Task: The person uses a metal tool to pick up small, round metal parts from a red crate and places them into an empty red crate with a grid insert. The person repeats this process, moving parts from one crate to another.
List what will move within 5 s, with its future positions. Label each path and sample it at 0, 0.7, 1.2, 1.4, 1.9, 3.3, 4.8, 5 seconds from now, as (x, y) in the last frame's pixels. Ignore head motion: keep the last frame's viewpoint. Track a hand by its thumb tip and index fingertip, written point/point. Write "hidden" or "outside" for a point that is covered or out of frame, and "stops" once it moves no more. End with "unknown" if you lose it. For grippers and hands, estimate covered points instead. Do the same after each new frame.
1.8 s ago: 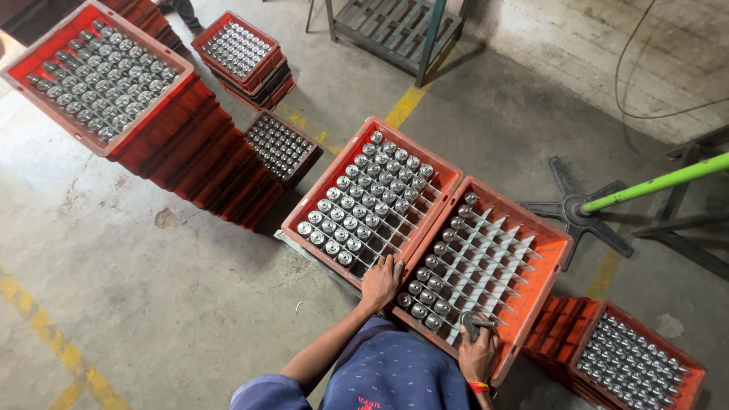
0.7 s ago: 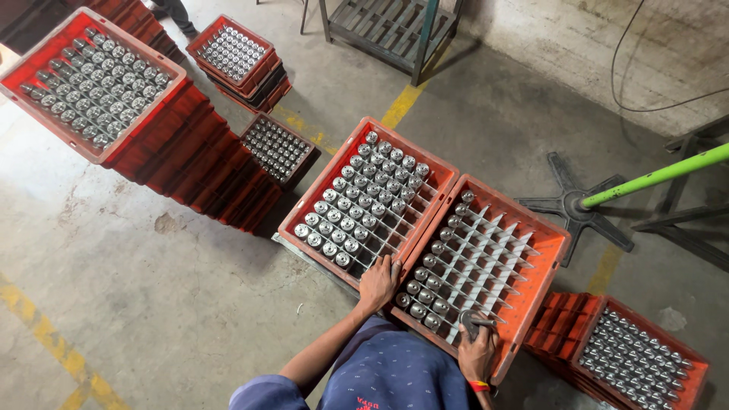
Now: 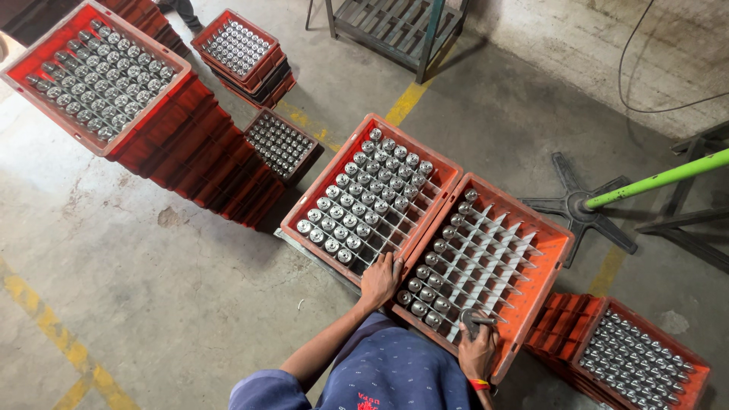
metal gauge tool with long handle: (476, 320) (476, 320) (491, 327) (504, 330) (496, 345) (514, 318) (477, 315) (472, 317)
round steel part: (401, 203) (401, 203) (401, 203) (401, 203) (399, 209) (436, 282) (439, 275) (439, 275)
round steel part: (410, 191) (410, 191) (410, 191) (410, 191) (410, 191) (410, 191) (434, 314) (433, 321)
left hand: (401, 260)/(391, 264) (401, 260)/(391, 262) (393, 257)/(389, 259) (390, 237)/(385, 219) (400, 221)/(397, 195) (421, 300)/(434, 273) (431, 328)/(436, 310) (433, 338)/(439, 317)
right hand: (460, 323)/(474, 313) (461, 324)/(474, 315) (469, 326)/(483, 319) (480, 326)/(492, 319) (475, 345)/(481, 338) (489, 315)/(491, 311) (452, 323)/(461, 307) (451, 329)/(457, 314)

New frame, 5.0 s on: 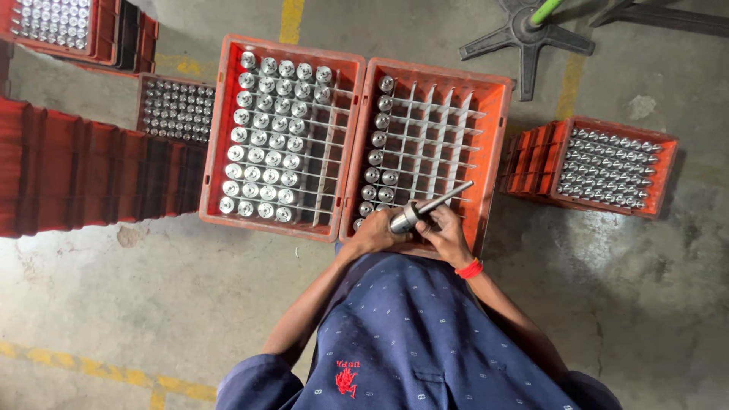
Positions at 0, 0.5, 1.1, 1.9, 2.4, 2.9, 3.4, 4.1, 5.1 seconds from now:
metal gauge tool with long handle: (434, 204) (468, 192) (462, 212) (432, 206) (483, 179) (469, 205) (456, 210) (433, 201) (458, 206)
round steel part: (400, 223) (391, 160) stops
round steel part: (322, 95) (322, 95) (320, 92) (400, 225) (393, 142) stops
round steel part: (323, 75) (323, 75) (323, 75) (323, 75) (323, 75) (322, 72) (303, 99) (402, 219) (396, 124)
left hand: (407, 237)/(407, 215) (375, 166)/(388, 150) (333, 99)/(311, 81) (402, 235)/(404, 214) (388, 155)/(399, 132) (336, 67)/(311, 49) (319, 112)/(322, 102) (405, 236)/(404, 218) (301, 194)/(278, 171)
right hand: (418, 224)/(420, 207) (446, 204)/(450, 196) (442, 222)/(445, 214) (412, 228)/(415, 209) (460, 188)/(462, 183) (448, 213)/(450, 205) (435, 220)/(437, 211) (416, 222)/(418, 204) (438, 217)/(440, 209)

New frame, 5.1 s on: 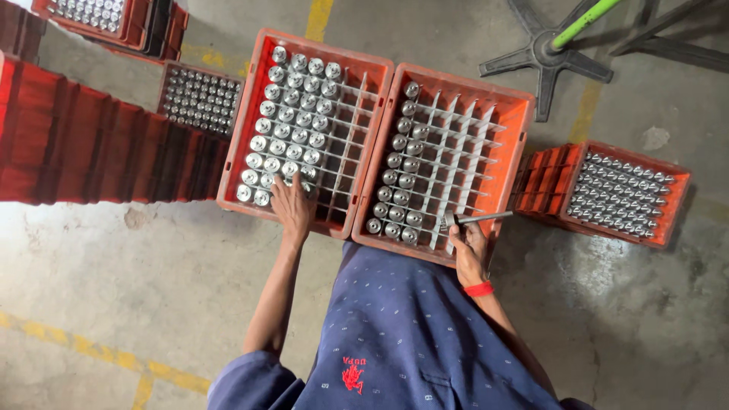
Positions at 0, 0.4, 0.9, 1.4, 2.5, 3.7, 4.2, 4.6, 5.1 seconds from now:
metal gauge tool with long handle: (472, 219) (463, 219) (448, 210) (447, 217) (472, 216) (456, 202) (469, 202) (492, 204) (471, 213)
round steel part: (303, 188) (299, 190) (374, 198) (414, 235) (422, 115) stops
round steel part: (298, 209) (298, 209) (298, 209) (298, 209) (294, 205) (404, 217) (414, 216) (424, 91) (427, 97)
left hand: (316, 193)/(297, 168) (313, 188)/(295, 184) (381, 207)/(380, 195) (419, 252)/(419, 232) (306, 213)/(285, 195) (408, 227)/(405, 212) (427, 232)/(419, 202) (407, 128)/(420, 92) (315, 177)/(298, 161)
right hand: (451, 228)/(453, 220) (441, 230)/(445, 219) (425, 223)/(428, 209) (428, 238)/(431, 219) (449, 225)/(453, 216) (432, 218)/(436, 202) (450, 213)/(451, 201) (471, 209)/(471, 205) (450, 223)/(452, 216)

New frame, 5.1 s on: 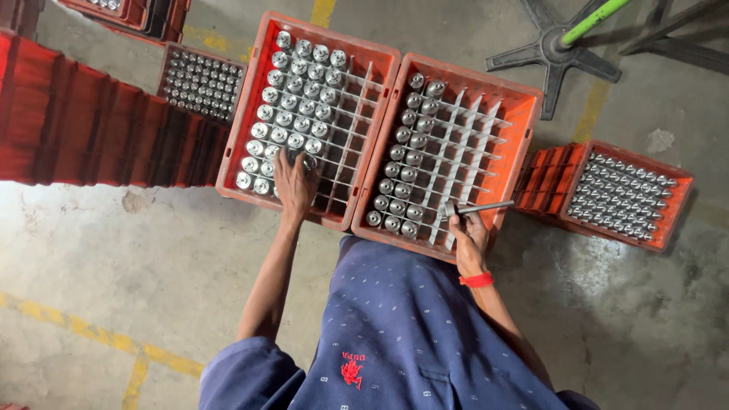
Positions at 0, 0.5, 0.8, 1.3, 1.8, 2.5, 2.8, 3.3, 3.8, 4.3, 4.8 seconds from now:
metal gauge tool with long handle: (473, 208) (452, 214) (453, 203) (454, 216) (492, 204) (474, 217) (465, 224) (452, 208) (493, 201) (480, 216) (458, 220)
round steel part: (305, 163) (318, 166) (407, 221) (417, 230) (415, 205) (417, 196) stops
round steel part: (313, 146) (313, 146) (313, 146) (313, 146) (313, 146) (312, 146) (307, 159) (414, 218) (421, 183) stops
round steel part: (319, 129) (319, 129) (319, 129) (319, 129) (319, 129) (319, 129) (319, 129) (319, 129) (319, 129) (316, 129) (312, 149)
left hand: (317, 166)/(302, 150) (349, 167)/(341, 164) (408, 231)/(407, 213) (415, 241)/(416, 224) (415, 220)/(410, 193) (323, 152)/(307, 135) (324, 167)/(310, 150) (415, 231)/(415, 210) (408, 200)/(423, 175) (326, 135)/(313, 116) (332, 152)/(325, 146)
right hand: (451, 218)/(454, 211) (430, 226)/(434, 216) (426, 220)/(432, 205) (432, 231)/(436, 217) (467, 208)/(468, 200) (453, 227)/(457, 217) (443, 234)/(446, 222) (428, 223)/(434, 205) (469, 208)/(471, 200) (457, 223)/(461, 214) (437, 230)/(441, 218)

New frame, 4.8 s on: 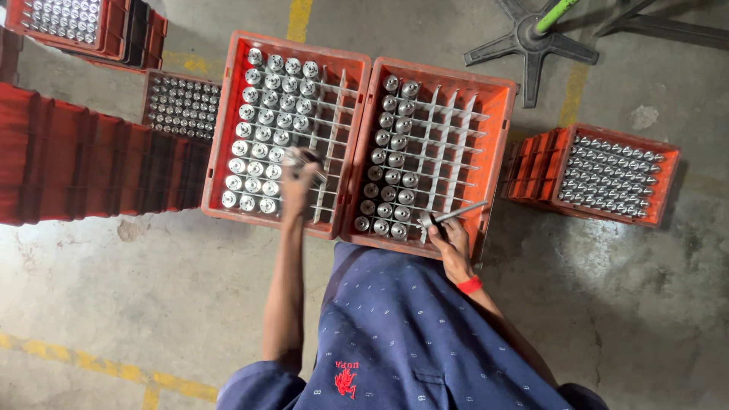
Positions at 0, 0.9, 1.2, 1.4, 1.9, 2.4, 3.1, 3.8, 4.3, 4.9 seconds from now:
metal gauge tool with long handle: (449, 215) (484, 186) (474, 199) (476, 208) (458, 218) (437, 202) (484, 191) (463, 212) (437, 200) (439, 203)
round steel part: (295, 161) (407, 175) (411, 162) stops
round steel part: (301, 122) (301, 122) (301, 122) (299, 124) (285, 131) (399, 219) (413, 148) stops
round steel part: (304, 105) (304, 105) (304, 105) (304, 105) (304, 105) (304, 105) (304, 105) (301, 106) (362, 179) (403, 223)
left hand: (316, 162)/(309, 156) (407, 195)/(406, 170) (381, 167)/(391, 155) (318, 132)/(313, 119) (304, 143)/(292, 128) (404, 228)/(398, 211) (401, 161)/(423, 135) (313, 108)/(294, 90) (371, 183)/(370, 174) (413, 241)/(410, 223)
right hand: (429, 228)/(432, 215) (460, 193)/(458, 188) (454, 208)/(456, 204) (453, 216)/(455, 211) (438, 228)/(439, 216) (415, 221)/(420, 204) (466, 200)/(467, 192) (442, 222)/(443, 215) (417, 213)/(421, 198) (425, 221)/(425, 206)

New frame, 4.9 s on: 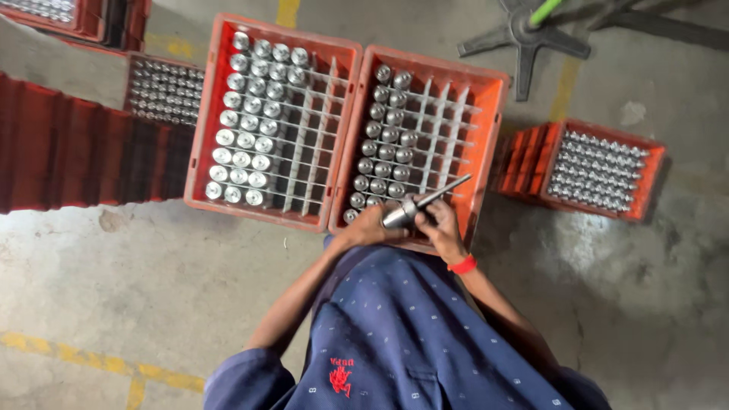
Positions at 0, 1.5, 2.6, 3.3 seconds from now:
metal gauge tool with long handle: (432, 197) (440, 200) (484, 188) (463, 206)
round steel part: (395, 218) (412, 122) stops
round steel part: (296, 76) (313, 134) (414, 106) (416, 107)
left hand: (405, 235)/(402, 217) (339, 138)/(327, 131) (400, 116)/(425, 90) (314, 53)/(297, 40)
right hand: (417, 215)/(418, 200) (419, 216)/(421, 204) (460, 194)/(464, 186) (440, 214)/(444, 204)

